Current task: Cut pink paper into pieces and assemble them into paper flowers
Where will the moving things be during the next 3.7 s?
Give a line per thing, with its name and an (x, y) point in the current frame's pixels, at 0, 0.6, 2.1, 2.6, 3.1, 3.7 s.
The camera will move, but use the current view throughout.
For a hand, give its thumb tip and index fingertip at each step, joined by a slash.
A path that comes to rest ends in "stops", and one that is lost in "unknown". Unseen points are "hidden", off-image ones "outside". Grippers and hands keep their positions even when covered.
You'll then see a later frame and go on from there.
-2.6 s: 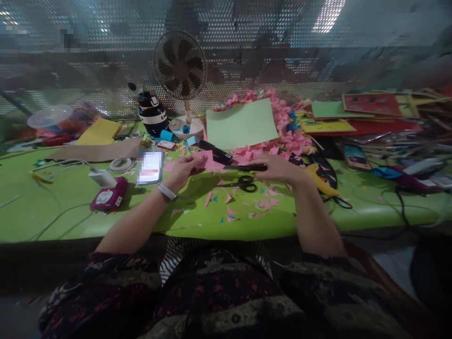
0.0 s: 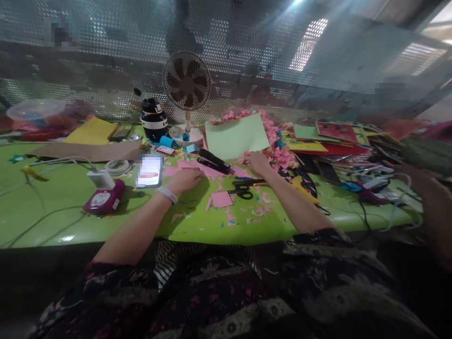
light green paper sheet: (237, 137) (237, 137) (253, 133) (258, 133) (242, 137) (241, 137)
large pink paper sheet: hidden hidden (215, 139) (219, 136) (205, 141) (205, 141)
right hand: (245, 163)/(242, 164) (220, 164)/(220, 159) (214, 126)/(218, 128) (221, 120)/(222, 125) (224, 154)/(217, 147) (229, 163)/(224, 155)

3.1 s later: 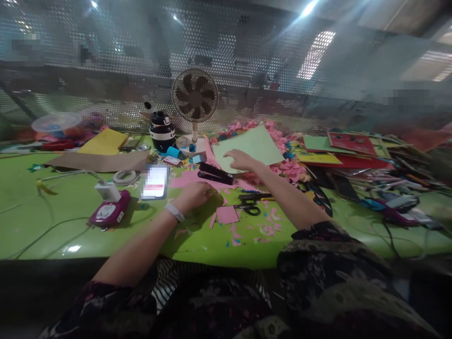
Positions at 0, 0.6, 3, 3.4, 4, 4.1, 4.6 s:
light green paper sheet: (249, 148) (248, 148) (185, 135) (164, 124) (199, 148) (207, 154) (224, 202)
small pink paper square: (227, 215) (227, 215) (227, 218) (234, 203) (243, 185) (246, 181) (248, 181)
left hand: (212, 191)/(214, 192) (217, 189)/(211, 164) (145, 135)/(137, 126) (138, 134)/(127, 125) (175, 138)/(166, 136) (187, 139)/(178, 139) (188, 231)/(198, 218)
right hand: (230, 165)/(223, 158) (235, 174)/(230, 166) (229, 203)/(211, 192) unknown

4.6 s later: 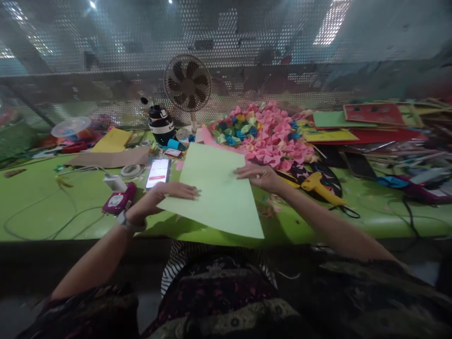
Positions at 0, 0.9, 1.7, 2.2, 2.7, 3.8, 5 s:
left hand: (180, 212)/(192, 202) (196, 186)/(190, 180) (223, 218)/(225, 191) (222, 214)/(222, 189) (222, 215)/(222, 189) (222, 215)/(222, 191) (220, 214)/(223, 187)
right hand: (242, 180)/(237, 180) (232, 184)/(239, 190) (235, 180)/(245, 184) (235, 181)/(245, 185) (234, 178)/(246, 185) (235, 179)/(245, 185) (240, 181)/(238, 172)

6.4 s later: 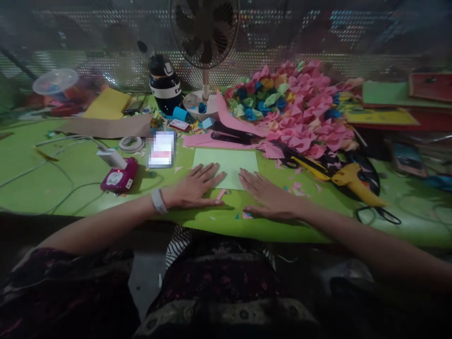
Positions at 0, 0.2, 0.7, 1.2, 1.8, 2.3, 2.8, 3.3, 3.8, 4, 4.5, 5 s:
yellow and black utility knife: (308, 164) (308, 164) (308, 164) (308, 164) (308, 164) hidden hidden hidden hidden hidden (324, 151) (290, 171)
left hand: (220, 205)/(225, 174) (206, 210)/(212, 177) (202, 214)/(209, 178) (210, 204)/(211, 173) (239, 181)/(223, 180) (240, 184)/(224, 185) (244, 186)/(227, 185) (208, 187)/(190, 187) (195, 187)/(174, 188) (194, 177)/(176, 181) (230, 173)/(228, 154) (231, 178)/(229, 158)
right hand: (244, 212)/(236, 176) (250, 213)/(243, 180) (218, 219)/(216, 184) (262, 197)/(261, 184) (233, 185)/(247, 185) (260, 187)/(280, 186) (241, 186)/(259, 181) (242, 185)/(259, 180) (266, 191)/(278, 185) (275, 169)/(283, 172) (285, 156)/(290, 152) (285, 177)/(278, 173)

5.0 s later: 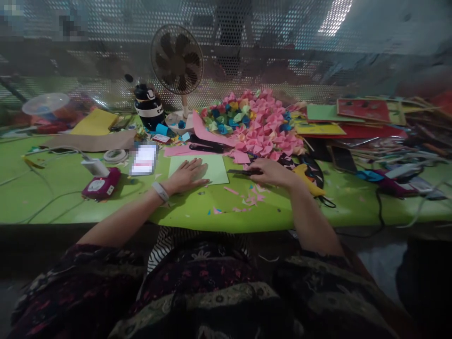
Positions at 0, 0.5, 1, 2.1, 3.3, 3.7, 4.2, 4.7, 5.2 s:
yellow and black utility knife: (254, 172) (254, 176) (246, 177) (244, 187) (253, 179) (249, 180) (239, 184) stops
right hand: (251, 177)/(247, 175) (252, 180)/(248, 178) (240, 181)/(236, 180) (243, 191)/(240, 187) (250, 183)/(248, 180) (244, 184)/(241, 182) (233, 187)/(232, 186) (229, 188)/(227, 186) (233, 186)/(228, 184)

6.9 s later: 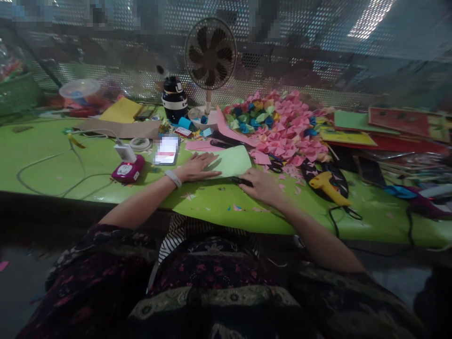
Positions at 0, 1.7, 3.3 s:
light green paper sheet: (226, 163) hidden (253, 115)
large pink paper sheet: (229, 131) (247, 120) (239, 135)
yellow and black utility knife: (242, 181) (273, 190) (273, 190)
right hand: (240, 184)/(237, 181) (250, 117)/(258, 127) (246, 116)/(245, 139)

